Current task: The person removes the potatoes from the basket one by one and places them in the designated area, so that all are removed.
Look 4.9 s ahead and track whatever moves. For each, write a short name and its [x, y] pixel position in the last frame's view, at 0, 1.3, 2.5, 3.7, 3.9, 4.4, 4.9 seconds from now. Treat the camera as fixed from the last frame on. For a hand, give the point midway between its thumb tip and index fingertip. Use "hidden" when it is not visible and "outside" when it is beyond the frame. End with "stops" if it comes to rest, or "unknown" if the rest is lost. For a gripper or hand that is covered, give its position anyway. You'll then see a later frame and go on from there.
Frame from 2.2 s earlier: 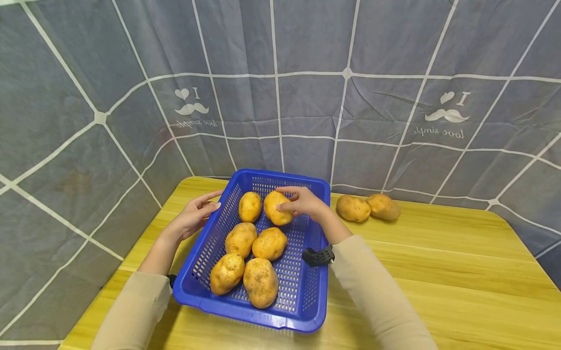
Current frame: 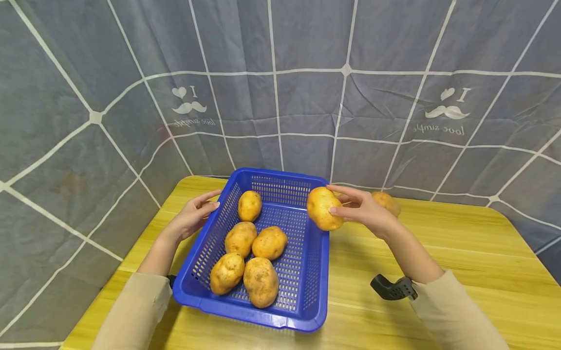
round yellow potato: [324, 209] [367, 223] [402, 237] [414, 232] [414, 229] [417, 220] [415, 214]
right hand: [326, 201] [371, 210] [407, 225] [420, 220] [423, 220] [425, 213] [421, 206]

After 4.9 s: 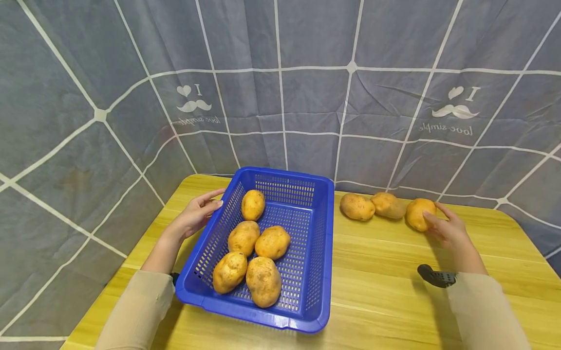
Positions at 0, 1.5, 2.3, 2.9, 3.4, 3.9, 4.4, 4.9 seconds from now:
right hand: [427, 207] [428, 201] [418, 180] [392, 178] [366, 176] [336, 179] [308, 184] [282, 193]

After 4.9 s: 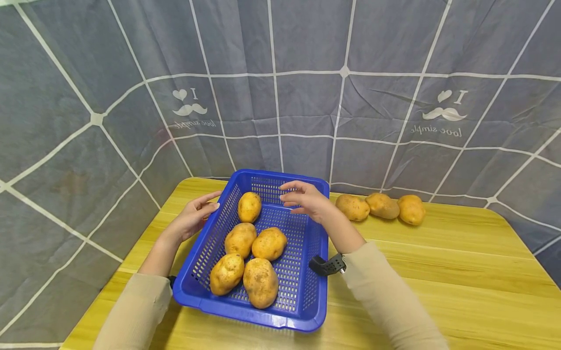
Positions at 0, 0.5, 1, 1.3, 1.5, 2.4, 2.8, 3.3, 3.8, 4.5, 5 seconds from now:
right hand: [278, 195] [262, 205] [259, 226] [260, 233] [261, 236] [261, 242] [260, 240] [260, 238] [260, 234] [258, 229] [260, 225]

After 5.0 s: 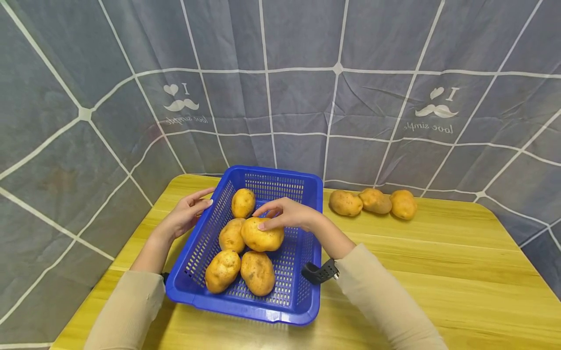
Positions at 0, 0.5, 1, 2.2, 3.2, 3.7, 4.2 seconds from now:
oval golden potato: [262, 234] [269, 231] [282, 228] [309, 220] [330, 221] [341, 226] [349, 230]
right hand: [253, 223] [262, 218] [275, 215] [305, 207] [328, 207] [340, 213] [348, 217]

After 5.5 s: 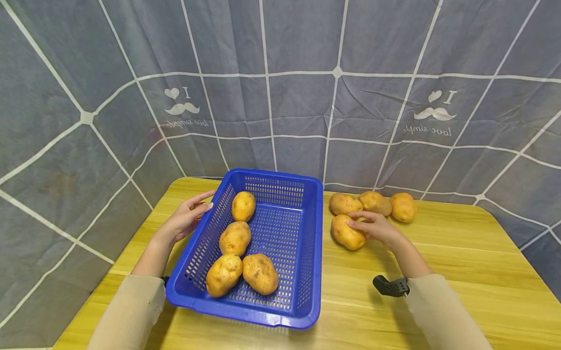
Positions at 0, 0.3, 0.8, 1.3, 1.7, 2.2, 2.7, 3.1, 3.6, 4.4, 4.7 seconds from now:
right hand: [347, 220] [346, 219] [346, 217] [345, 217] [347, 218] [352, 212] [347, 206] [327, 204] [303, 209] [266, 222] [254, 230]

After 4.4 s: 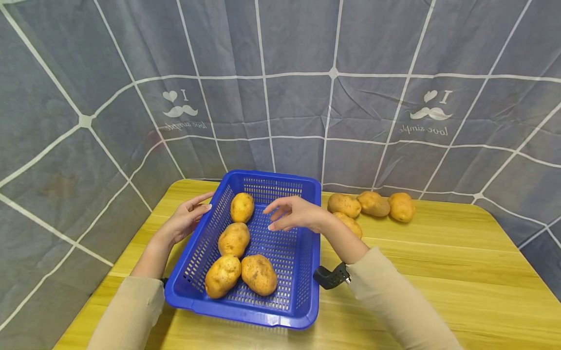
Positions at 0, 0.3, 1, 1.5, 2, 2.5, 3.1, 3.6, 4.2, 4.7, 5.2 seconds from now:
large potato with dark patches: [259, 275] [259, 275] [259, 275] [259, 275] [260, 276] [261, 274] [261, 272] [258, 266] [259, 259] [266, 253] [272, 249]
right hand: [264, 222] [252, 230] [243, 252] [247, 262] [247, 267] [247, 267] [248, 265] [246, 258] [247, 248] [255, 242] [262, 238]

